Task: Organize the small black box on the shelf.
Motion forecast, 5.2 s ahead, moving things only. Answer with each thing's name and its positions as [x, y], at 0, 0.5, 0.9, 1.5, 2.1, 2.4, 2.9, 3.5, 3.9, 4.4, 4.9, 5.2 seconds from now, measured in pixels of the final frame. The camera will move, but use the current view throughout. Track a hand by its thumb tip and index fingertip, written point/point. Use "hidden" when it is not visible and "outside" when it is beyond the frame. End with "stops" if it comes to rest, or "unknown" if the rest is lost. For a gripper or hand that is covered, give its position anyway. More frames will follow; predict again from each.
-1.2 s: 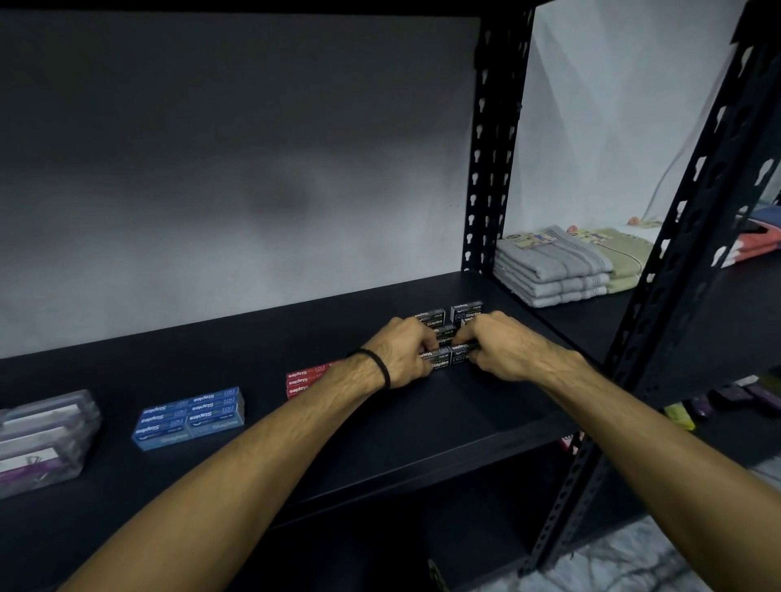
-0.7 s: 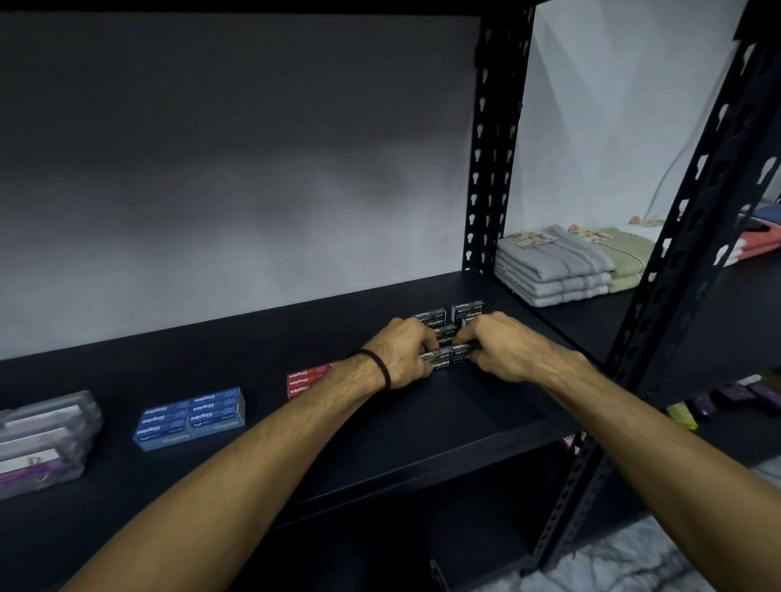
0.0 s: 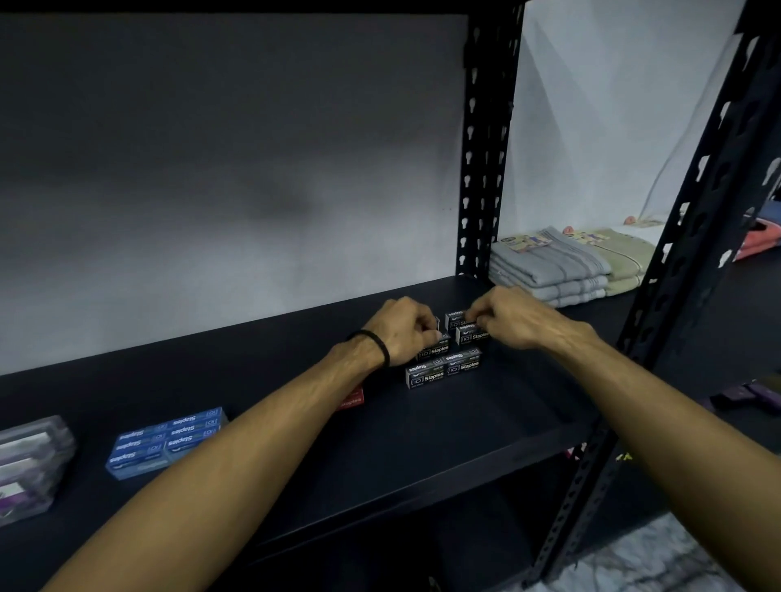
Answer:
small black staples box: [436, 347] [437, 342] [437, 346] [431, 355] [426, 360] [425, 359] [422, 359] stops
small black staples box: [470, 333] [468, 335] [461, 341] [456, 350] stops
small black staples box: [436, 323] [436, 323] [436, 323] [436, 323] [436, 323] [436, 323] [436, 323] [436, 323] [429, 325] [421, 333] [416, 346] [418, 352]
small black staples box: [455, 320] [455, 320] [455, 320] [455, 320] [455, 320] [455, 320] [455, 320] [455, 320] [449, 321] [440, 329] [436, 342] [439, 346]
left hand: [442, 333]/[435, 330] [432, 338]/[434, 334] [432, 346]/[432, 337] [424, 351]/[426, 353] [436, 373]/[429, 350] [430, 375]/[426, 360] [426, 374]/[422, 360] [423, 311]/[418, 302] [423, 329]/[425, 329] [416, 333]/[417, 336] [409, 340]/[416, 346] [405, 343]/[416, 352]
right hand: [484, 318]/[466, 318] [479, 318]/[461, 323] [467, 323]/[450, 335] [458, 334]/[446, 348] [461, 372]/[443, 356] [457, 370]/[446, 362] [454, 369]/[443, 362] [462, 307]/[451, 289] [456, 317]/[441, 319] [446, 320]/[432, 328] [444, 330]/[433, 344] [449, 332]/[437, 348]

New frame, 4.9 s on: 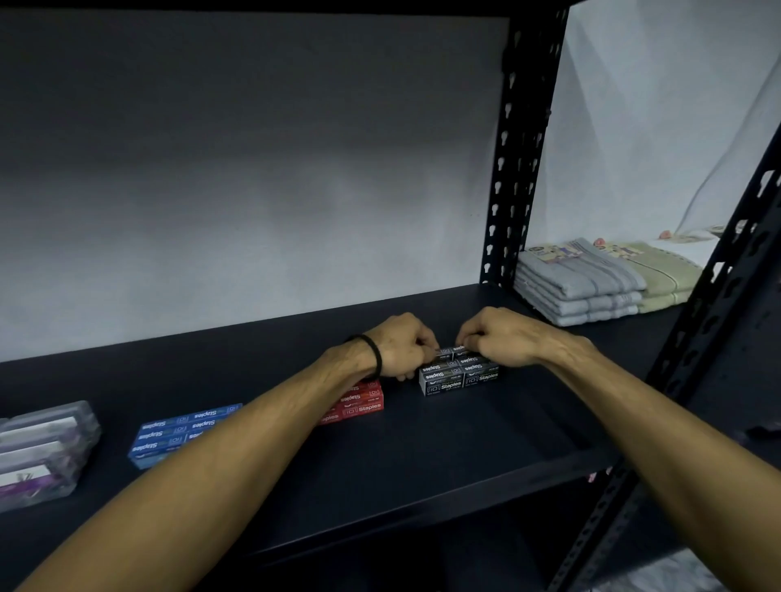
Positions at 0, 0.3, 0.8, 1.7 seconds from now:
left hand: [432, 347]/[438, 353] [428, 350]/[438, 360] [456, 382]/[445, 359] [452, 386]/[442, 358]
right hand: [469, 339]/[456, 353] [473, 342]/[461, 357] [478, 382]/[458, 365] [479, 383]/[458, 366]

